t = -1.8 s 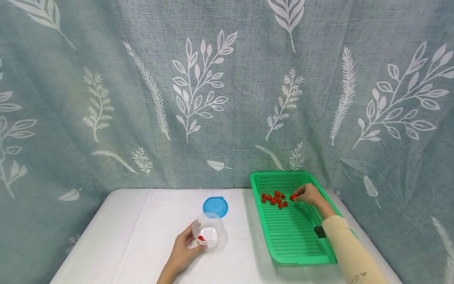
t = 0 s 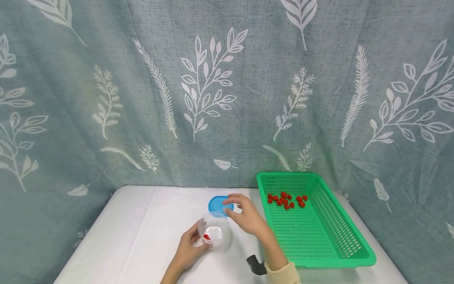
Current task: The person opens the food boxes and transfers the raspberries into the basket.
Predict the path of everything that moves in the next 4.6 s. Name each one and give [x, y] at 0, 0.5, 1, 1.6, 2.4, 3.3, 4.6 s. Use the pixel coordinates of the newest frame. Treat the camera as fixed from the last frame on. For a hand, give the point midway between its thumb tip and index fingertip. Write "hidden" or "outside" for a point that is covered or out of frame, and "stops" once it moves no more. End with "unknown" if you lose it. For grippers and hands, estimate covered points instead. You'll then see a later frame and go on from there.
red raspberry: [206, 237] [206, 237] [206, 237] [209, 234] [209, 233] [210, 224] [221, 189]
right hand: [229, 205] [218, 223] [214, 229] [216, 231] [216, 230] [216, 224] [226, 188]

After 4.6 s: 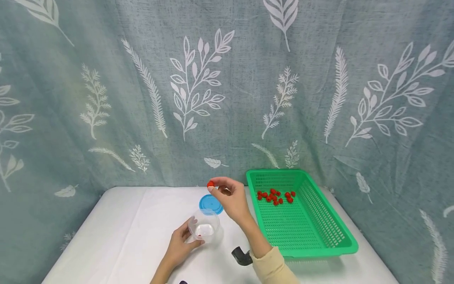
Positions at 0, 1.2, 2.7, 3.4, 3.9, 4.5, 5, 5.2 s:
red raspberry: [211, 185] [264, 194] stops
right hand: [216, 184] [268, 191] [212, 207] [207, 230] [207, 232] [206, 227] stops

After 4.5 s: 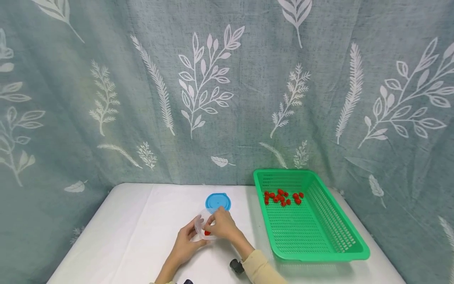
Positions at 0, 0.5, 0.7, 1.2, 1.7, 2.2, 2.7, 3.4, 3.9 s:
red raspberry: [207, 233] [206, 230] [206, 228] [205, 220] [207, 210] [213, 204] [222, 190] [270, 181] [276, 200]
right hand: [212, 226] [212, 229] [212, 225] [211, 220] [212, 210] [217, 203] [227, 190] [273, 180] [280, 199]

